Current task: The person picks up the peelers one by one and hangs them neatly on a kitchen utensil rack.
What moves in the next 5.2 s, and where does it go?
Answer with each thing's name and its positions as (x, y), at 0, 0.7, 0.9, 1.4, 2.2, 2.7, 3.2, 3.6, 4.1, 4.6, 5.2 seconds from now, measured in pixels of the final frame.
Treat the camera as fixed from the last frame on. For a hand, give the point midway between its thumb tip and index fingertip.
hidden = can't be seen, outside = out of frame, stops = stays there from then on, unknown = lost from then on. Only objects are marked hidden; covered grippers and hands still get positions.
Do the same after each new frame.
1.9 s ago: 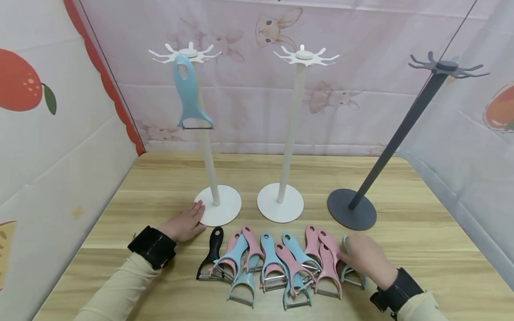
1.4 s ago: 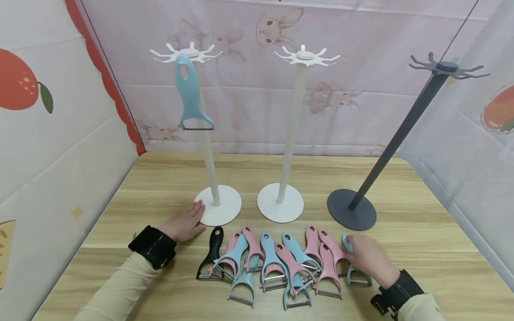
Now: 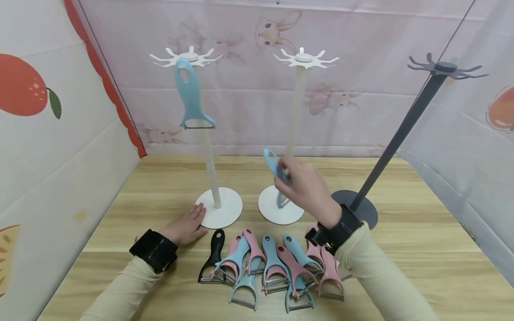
light blue peeler: (277, 173) (221, 87) (213, 88) (207, 93) stops
pink peeler: (335, 253) (335, 253) (335, 253) (335, 253) (335, 253) (335, 253) (334, 249) (337, 250) (332, 230) (298, 188) (253, 132)
right hand: (274, 174) (220, 98) (212, 95) (210, 103) (267, 177) (304, 227) (331, 251) (335, 252) (326, 231) (292, 186) (250, 134)

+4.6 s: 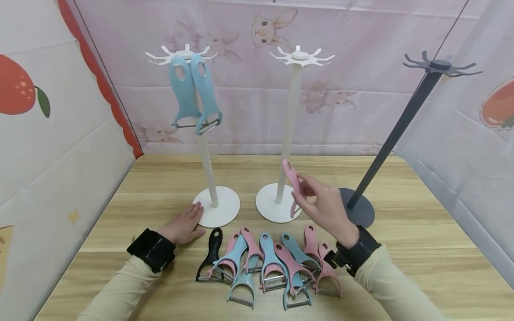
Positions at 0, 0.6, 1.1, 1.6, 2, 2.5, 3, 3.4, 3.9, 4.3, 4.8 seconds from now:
pink peeler: (295, 186) (249, 130) (234, 86) (214, 87) stops
pink peeler: (311, 243) (311, 243) (311, 243) (311, 243) (311, 243) (311, 243) (311, 243) (311, 243) (313, 248) (311, 245) (304, 218)
right hand: (289, 185) (246, 133) (231, 89) (213, 85) (229, 99) (263, 142) (288, 191) (300, 222) (304, 240) (305, 242) (299, 221)

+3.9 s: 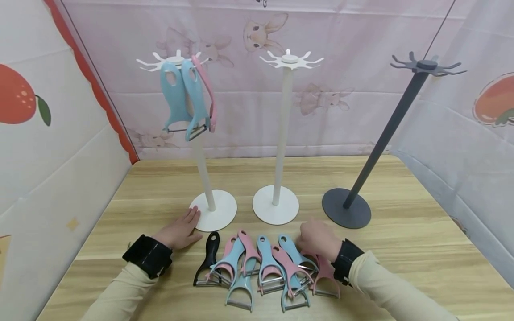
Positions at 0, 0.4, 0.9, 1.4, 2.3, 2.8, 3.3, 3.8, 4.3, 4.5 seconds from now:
pink peeler: (308, 249) (306, 246) (299, 219) (286, 204) (240, 126) (228, 96) (211, 83) (211, 89) stops
right hand: (301, 242) (302, 243) (296, 222) (282, 207) (237, 124) (224, 94) (207, 76) (211, 98) (235, 163) (249, 187)

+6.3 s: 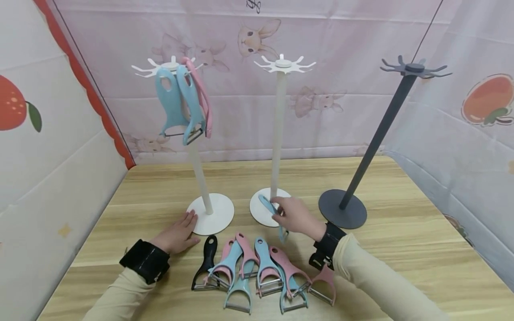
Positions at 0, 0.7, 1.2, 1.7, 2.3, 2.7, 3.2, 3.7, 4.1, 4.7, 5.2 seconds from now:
light blue peeler: (274, 214) (235, 141) (223, 102) (207, 78) (176, 63) (171, 61) stops
right hand: (267, 209) (232, 133) (220, 95) (203, 72) (188, 77) (191, 93) (212, 122) (242, 179) (276, 211) (277, 215) (277, 216)

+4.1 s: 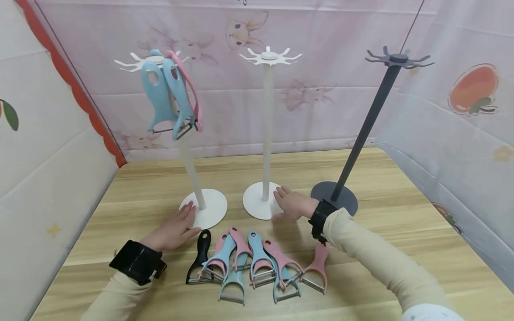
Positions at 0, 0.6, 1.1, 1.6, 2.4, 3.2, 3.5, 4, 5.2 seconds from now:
light blue peeler: (223, 254) (223, 254) (228, 248) (228, 248) (222, 251) (255, 135) (266, 93) (271, 88) (271, 90)
left hand: (194, 217) (210, 242) (228, 257) (226, 259) (214, 258) (250, 150) (264, 109) (270, 108) (225, 224)

